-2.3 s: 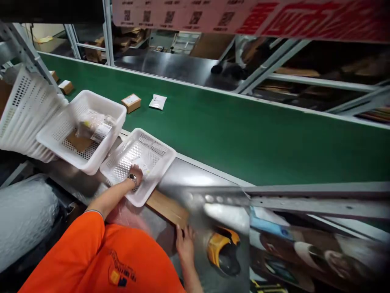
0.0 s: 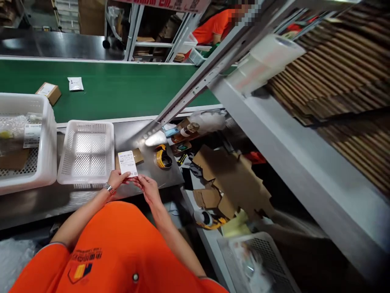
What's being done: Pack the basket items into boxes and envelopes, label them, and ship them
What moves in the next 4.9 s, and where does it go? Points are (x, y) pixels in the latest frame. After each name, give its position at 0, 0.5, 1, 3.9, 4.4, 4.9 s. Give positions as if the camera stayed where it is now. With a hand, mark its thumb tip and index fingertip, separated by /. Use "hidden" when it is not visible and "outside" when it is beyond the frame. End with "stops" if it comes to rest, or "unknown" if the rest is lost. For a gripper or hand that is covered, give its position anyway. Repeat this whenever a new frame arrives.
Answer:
white shipping label: (127, 164) (147, 169) (165, 180) (139, 167) (130, 162) (132, 162)
left hand: (133, 172)/(131, 173) (149, 177)/(147, 177) (162, 187)/(160, 188) (136, 188)/(136, 192) (128, 179)/(126, 182) (134, 164)/(132, 159)
right hand: (137, 175)/(136, 176) (157, 181)/(152, 181) (172, 191)/(166, 190) (139, 171)/(144, 172) (131, 166)/(135, 167) (132, 167)/(135, 169)

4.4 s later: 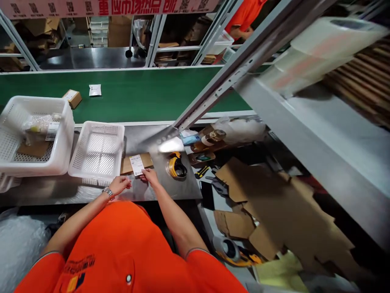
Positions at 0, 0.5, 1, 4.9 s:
flat brown cardboard box: (135, 164) (141, 163) (141, 162) (144, 109)
white shipping label: (137, 164) (143, 164) (148, 160) (144, 108)
white plastic basket: (34, 134) (34, 134) (34, 134) (20, 147)
small brown folding carton: (34, 149) (34, 149) (34, 149) (25, 155)
left hand: (132, 180)/(130, 184) (141, 167)/(140, 162) (144, 168)/(140, 159) (51, 169)/(38, 168)

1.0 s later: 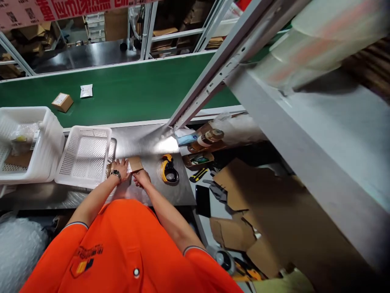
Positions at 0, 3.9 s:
flat brown cardboard box: (128, 166) (118, 116)
white shipping label: (128, 167) (117, 115)
left hand: (132, 172)/(128, 163) (33, 179)/(23, 178)

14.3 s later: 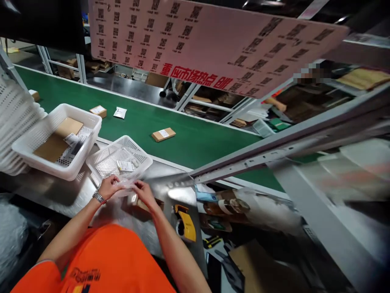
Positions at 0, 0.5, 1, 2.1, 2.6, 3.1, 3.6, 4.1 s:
clear bubble wrap pouch: (124, 187) (101, 178) (104, 161) (108, 164) (119, 178) (135, 196) (145, 204) (146, 198)
small bagged yellow item: (125, 166) (123, 167) (122, 167) (127, 168) (130, 186) (137, 201) (142, 204) hidden
left hand: (125, 187)/(119, 183) (99, 174)/(100, 174) (99, 163)/(102, 162) (104, 165)/(105, 164) (118, 165)/(120, 163) (136, 181)/(139, 181) (146, 193)/(148, 190) (148, 207)/(152, 203)
right hand: (129, 186)/(130, 187) (128, 171)/(126, 167) (119, 173)/(119, 171) (129, 164)/(133, 158) (126, 190)/(129, 175) (135, 205)/(135, 191) (143, 206)/(144, 197) (148, 211)/(145, 208)

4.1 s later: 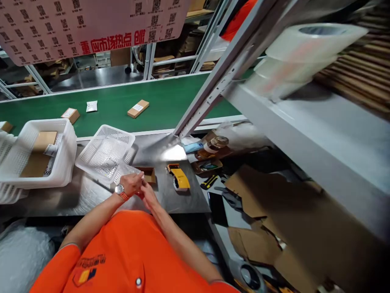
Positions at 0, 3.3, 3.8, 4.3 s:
small brown folding carton: (147, 175) (147, 175) (142, 176) (141, 182)
clear bubble wrap pouch: (129, 173) (145, 172) (146, 178) (145, 180)
left hand: (139, 180)/(142, 175) (139, 173)/(141, 163) (140, 179)/(142, 176) (142, 182)/(139, 181)
right hand: (136, 183)/(135, 182) (155, 184)/(154, 183) (148, 180)/(148, 180) (150, 180)/(148, 174)

